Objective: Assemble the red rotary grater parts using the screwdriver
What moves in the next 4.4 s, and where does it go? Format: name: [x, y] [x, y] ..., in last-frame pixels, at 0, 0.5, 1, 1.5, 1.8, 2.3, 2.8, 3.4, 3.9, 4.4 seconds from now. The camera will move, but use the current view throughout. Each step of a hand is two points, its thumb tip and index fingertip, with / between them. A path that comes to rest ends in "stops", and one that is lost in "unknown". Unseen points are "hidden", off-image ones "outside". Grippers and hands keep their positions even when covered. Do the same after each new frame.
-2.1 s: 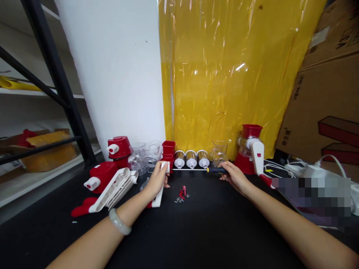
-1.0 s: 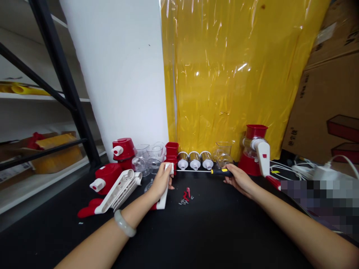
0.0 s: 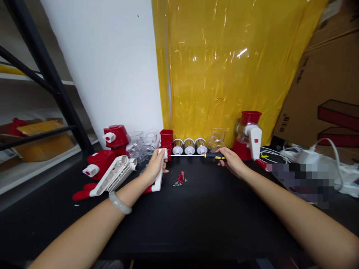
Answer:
black and yellow screwdriver: [206, 155] [207, 155] [207, 155] [208, 154] [208, 153] [208, 154] [208, 154] [210, 151] [214, 150] [213, 150]
right hand: [219, 148]/[217, 152] [220, 147]/[218, 153] [221, 146]/[220, 152] [223, 145]/[221, 150] [220, 146]/[221, 151] [222, 146]/[219, 152] [222, 146]/[220, 152] [223, 144]/[225, 148] [227, 141]/[229, 145] [227, 141]/[229, 146]

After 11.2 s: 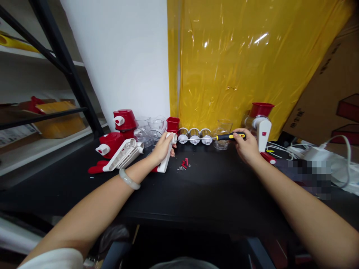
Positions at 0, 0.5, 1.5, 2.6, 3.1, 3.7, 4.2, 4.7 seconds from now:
black and yellow screwdriver: [218, 138] [219, 138] [215, 140] [215, 139] [216, 142] [213, 147] [215, 145] [216, 145]
right hand: [232, 133]/[233, 132] [233, 133]/[234, 133] [233, 135]/[231, 135] [232, 127]/[229, 135] [234, 132]/[231, 138] [231, 138]/[225, 146] [228, 141]/[228, 141] [230, 142]/[230, 142]

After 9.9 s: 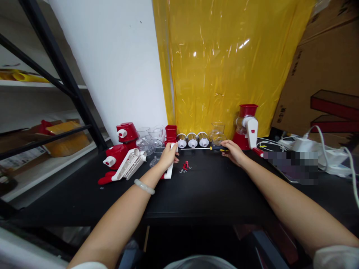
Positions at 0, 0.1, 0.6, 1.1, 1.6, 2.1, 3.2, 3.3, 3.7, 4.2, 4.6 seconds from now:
right hand: [221, 144]/[222, 144] [222, 140]/[221, 146] [221, 140]/[224, 144] [223, 139]/[224, 145] [224, 140]/[226, 143] [224, 139]/[226, 143] [225, 137]/[227, 143] [225, 138]/[227, 143] [225, 138]/[227, 144] [224, 142]/[224, 141] [226, 141]/[225, 141]

